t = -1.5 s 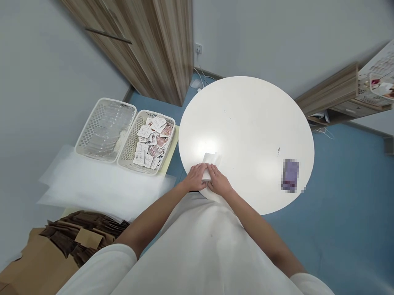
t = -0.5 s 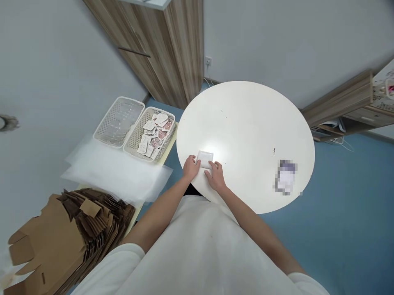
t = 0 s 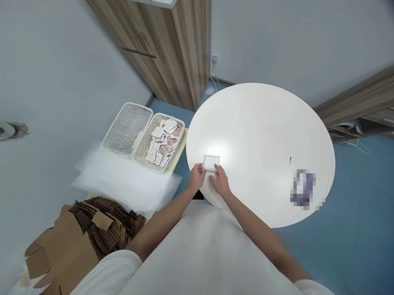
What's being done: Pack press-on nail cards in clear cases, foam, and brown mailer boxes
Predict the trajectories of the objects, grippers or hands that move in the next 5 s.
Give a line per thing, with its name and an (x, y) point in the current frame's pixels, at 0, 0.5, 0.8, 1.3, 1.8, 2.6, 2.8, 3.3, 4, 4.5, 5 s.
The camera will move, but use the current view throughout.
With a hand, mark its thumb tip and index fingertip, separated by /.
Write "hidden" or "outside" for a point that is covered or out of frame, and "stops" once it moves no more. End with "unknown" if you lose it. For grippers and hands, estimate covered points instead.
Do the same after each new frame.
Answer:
white foam-wrapped nail case: (211, 163) (198, 141) stops
brown cardboard mailer box: (63, 250) (63, 250) (63, 250) (63, 250) (63, 250) (63, 250) (81, 251) (87, 241) (77, 246) (123, 218) (215, 169)
left hand: (206, 169)/(203, 165) (193, 150)/(192, 142) (194, 153)/(191, 142) (195, 157)/(190, 143) (193, 182)/(188, 169) (87, 261)/(84, 246) (96, 275)/(86, 258) (85, 280)/(92, 262) outside/(75, 289) (130, 272)/(139, 254) (197, 199)/(194, 191)
right hand: (212, 176)/(215, 163) (197, 155)/(202, 143) (197, 156)/(201, 143) (196, 162)/(202, 145) (205, 179)/(212, 162) (118, 235)/(119, 219) (83, 270)/(89, 241) (103, 236)/(104, 224) (73, 285)/(76, 245) (134, 233)/(136, 211) (260, 201)/(256, 182)

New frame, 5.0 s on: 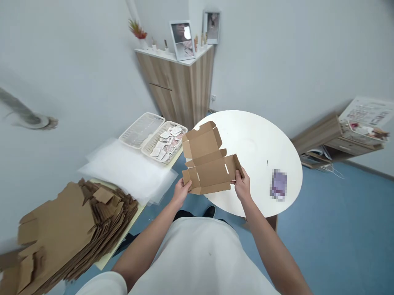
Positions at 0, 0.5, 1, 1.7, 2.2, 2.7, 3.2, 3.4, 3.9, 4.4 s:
brown cardboard mailer box: (208, 161) (227, 171) (230, 165) (231, 166) (227, 166) (223, 171) (223, 170) (223, 170) (219, 172) (219, 172)
left hand: (192, 180)/(190, 176) (207, 172)/(208, 171) (214, 174)/(211, 159) (218, 179)/(224, 162) (217, 180)/(226, 161) (208, 180)/(208, 157) (204, 169)/(205, 165) (209, 173)/(210, 167) (205, 173)/(206, 171) (202, 174)/(204, 171)
right hand: (238, 170)/(237, 162) (250, 187)/(245, 185) (246, 183)/(256, 181) (248, 161)/(248, 161) (241, 166)/(249, 161) (223, 191)/(231, 172) (223, 190)/(229, 172) (221, 190)/(227, 172) (215, 196)/(225, 173) (214, 196)/(224, 173)

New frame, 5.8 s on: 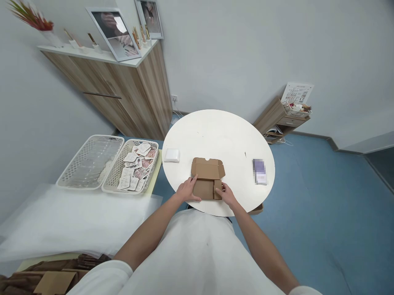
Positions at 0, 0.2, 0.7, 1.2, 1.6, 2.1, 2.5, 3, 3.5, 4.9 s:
white foam-wrapped nail case: (172, 155) (172, 155) (172, 155) (172, 155) (172, 155) (172, 155) (172, 155) (175, 159) (216, 166) (225, 173)
brown cardboard mailer box: (207, 179) (208, 179) (212, 179) (221, 169) (224, 166) stops
left hand: (201, 201)/(198, 175) (201, 201)/(199, 176) (205, 197)/(194, 178) (215, 189)/(208, 174) (217, 188)/(209, 172) (206, 182)/(199, 168) (169, 164)/(163, 160) (171, 163)/(169, 160) (212, 171)/(211, 166) (208, 152)/(207, 157)
right hand: (218, 189)/(220, 184) (220, 193)/(220, 189) (221, 192)/(227, 187) (231, 185)/(232, 181) (233, 185)/(235, 178) (227, 181)/(233, 169) (184, 164)/(186, 162) (179, 159)/(181, 158) (222, 170)/(223, 167) (253, 158)/(244, 159)

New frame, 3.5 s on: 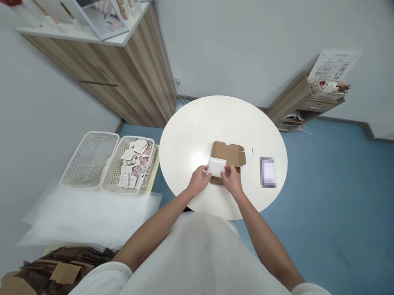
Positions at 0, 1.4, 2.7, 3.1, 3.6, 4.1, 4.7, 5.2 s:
white foam-wrapped nail case: (216, 167) (227, 173) hidden hidden hidden hidden hidden hidden
brown cardboard mailer box: (227, 161) (227, 161) (227, 179) (227, 180) (226, 179) (226, 179) (226, 181) (221, 184)
left hand: (211, 174)/(210, 168) (207, 151)/(208, 154) (223, 187)/(222, 181) (218, 189)/(211, 175) (218, 187)/(212, 175) (215, 181)/(212, 172) (211, 179)/(208, 172) (209, 183)/(208, 177)
right hand: (223, 173)/(224, 169) (262, 158)/(251, 157) (238, 185)/(236, 180) (242, 188)/(240, 177) (244, 188)/(242, 176) (245, 178)/(240, 172) (246, 180)/(242, 173) (237, 186)/(235, 180)

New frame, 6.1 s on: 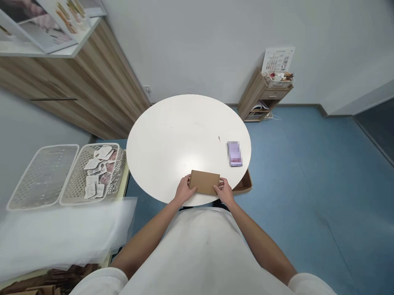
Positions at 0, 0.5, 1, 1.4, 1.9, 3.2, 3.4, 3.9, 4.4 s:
brown cardboard mailer box: (204, 183) (264, 184) (258, 174) hidden hidden hidden hidden hidden hidden
left hand: (196, 187)/(192, 175) (261, 190)/(258, 176) (256, 188)/(249, 176) (233, 184)/(228, 177) (157, 206)/(154, 198) (70, 186)/(91, 181) (65, 188)/(90, 181) (55, 189)/(84, 180) (77, 186)/(86, 187)
right hand: (215, 186)/(219, 179) (274, 188)/(277, 185) (266, 184)/(272, 177) (242, 172)/(242, 163) (175, 193)/(171, 190) (96, 182)/(93, 185) (95, 184)/(93, 187) (102, 182)/(95, 186) (92, 180)/(90, 182)

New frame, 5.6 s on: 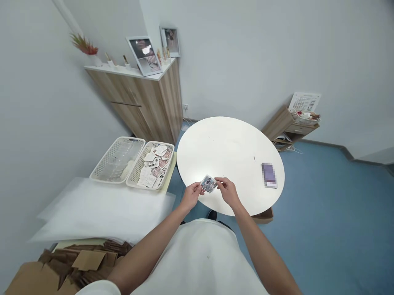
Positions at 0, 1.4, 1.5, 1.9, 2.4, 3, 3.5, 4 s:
dark press-on nail card: (209, 184) (230, 180) (230, 180) (233, 177) (233, 178) (235, 185) (218, 182) (192, 175)
left hand: (203, 186)/(205, 185) (225, 178)/(223, 179) (225, 179)/(223, 179) (229, 181)/(226, 183) (235, 189)/(232, 189) (234, 193)/(231, 176) (217, 188)/(215, 174) (190, 179)/(189, 171)
right hand: (218, 182)/(214, 180) (238, 183)/(238, 184) (238, 182)/(238, 184) (237, 184)/(235, 179) (241, 180)/(239, 179) (243, 183)/(239, 179) (223, 190)/(222, 177) (196, 180)/(193, 173)

